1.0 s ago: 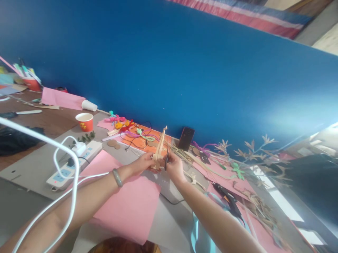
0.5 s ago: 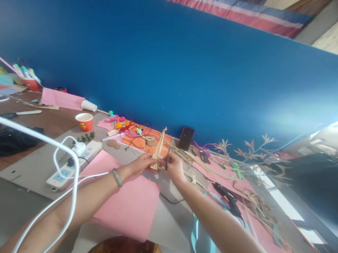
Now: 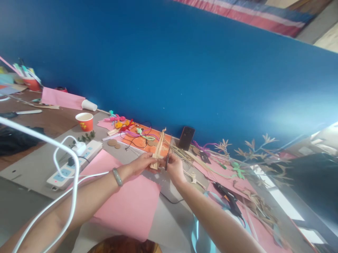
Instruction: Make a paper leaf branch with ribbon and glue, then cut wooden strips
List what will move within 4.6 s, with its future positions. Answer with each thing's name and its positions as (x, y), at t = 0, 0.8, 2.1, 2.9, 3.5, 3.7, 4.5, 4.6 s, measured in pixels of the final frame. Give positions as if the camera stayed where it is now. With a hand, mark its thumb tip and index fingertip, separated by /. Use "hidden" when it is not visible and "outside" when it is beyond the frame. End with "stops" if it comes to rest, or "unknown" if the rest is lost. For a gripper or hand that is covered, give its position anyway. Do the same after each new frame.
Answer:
black-handled scissors: (167, 160) (175, 173) (169, 172) (168, 161) (169, 140) (174, 130) (166, 157) (166, 157)
tapered tan wooden strip: (160, 143) (164, 146) (166, 153) (165, 153) (165, 152) (167, 136) (160, 139) (160, 139)
left hand: (160, 160)/(161, 161) (160, 160)/(158, 162) (160, 166)/(159, 168) (158, 168)/(156, 169) (160, 163)/(160, 164) (158, 163)/(159, 160) stops
right hand: (159, 159)/(164, 161) (171, 178)/(181, 178) (165, 177)/(178, 182) (167, 168)/(175, 173) (167, 144)/(168, 146) (168, 135)/(170, 138) (160, 159)/(163, 158) (161, 159)/(164, 158)

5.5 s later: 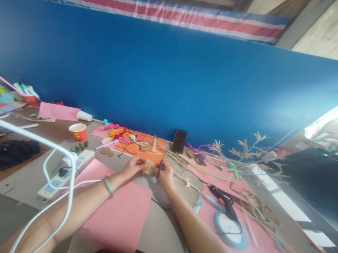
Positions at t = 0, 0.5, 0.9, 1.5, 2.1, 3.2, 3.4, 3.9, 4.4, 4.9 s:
black-handled scissors: (162, 162) (164, 163) (150, 170) (124, 148) (123, 147) (123, 148) (124, 148) (123, 149) (128, 152) (127, 154)
short tan wooden strip: (149, 167) (134, 153) (144, 159) hidden hidden hidden hidden hidden hidden hidden
light blue ribbon: (198, 206) (198, 206) (198, 206) (198, 206) (198, 206) (198, 206) (198, 206) (198, 206) (187, 212) (188, 215)
left hand: (149, 165)/(146, 164) (134, 150)/(134, 151) (148, 163)/(144, 164) (125, 136)/(124, 141) (124, 138)/(123, 142) (123, 138)/(123, 141) (124, 139)/(123, 142) (124, 139)/(123, 142) (128, 142)/(127, 145) (128, 144)/(127, 146)
right hand: (154, 167)/(157, 167) (155, 161)/(158, 161) (145, 173)/(150, 171) (138, 166)/(140, 164) (137, 160)/(137, 160) (133, 157)/(130, 159) (136, 158)/(132, 159) (131, 154)/(130, 155) (162, 180)/(168, 178) (189, 181)/(192, 184)

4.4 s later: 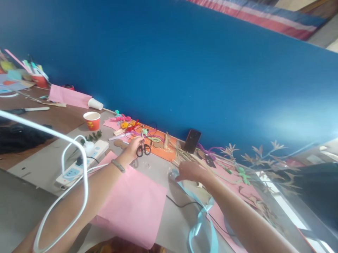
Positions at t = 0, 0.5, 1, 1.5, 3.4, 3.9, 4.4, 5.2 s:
light blue ribbon: (202, 213) (203, 216) (208, 215) (211, 200) stops
right hand: (177, 179)/(182, 177) (205, 183)/(207, 186) (213, 177)/(215, 183) (135, 193)/(133, 166) (148, 178)/(153, 161) (151, 175)/(156, 160) (157, 180)/(163, 165) (156, 186)/(164, 167)

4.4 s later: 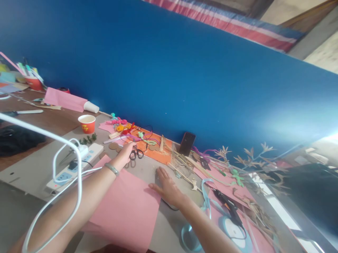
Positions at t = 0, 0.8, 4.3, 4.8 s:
right hand: (152, 183)/(158, 167) (151, 189)/(159, 169) (130, 199)/(139, 170) (129, 200)/(139, 171)

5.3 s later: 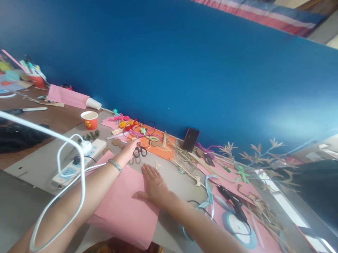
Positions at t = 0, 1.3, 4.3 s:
right hand: (133, 197)/(142, 168) (154, 177)/(153, 163) (242, 185)/(236, 176)

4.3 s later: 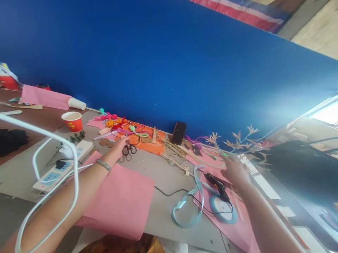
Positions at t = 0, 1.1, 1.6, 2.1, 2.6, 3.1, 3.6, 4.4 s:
black-handled scissors: hidden (129, 148) (129, 148) (130, 147) (129, 147) (130, 148) (137, 149) (148, 152)
right hand: (224, 169)/(219, 162) (147, 163)/(145, 164) unknown

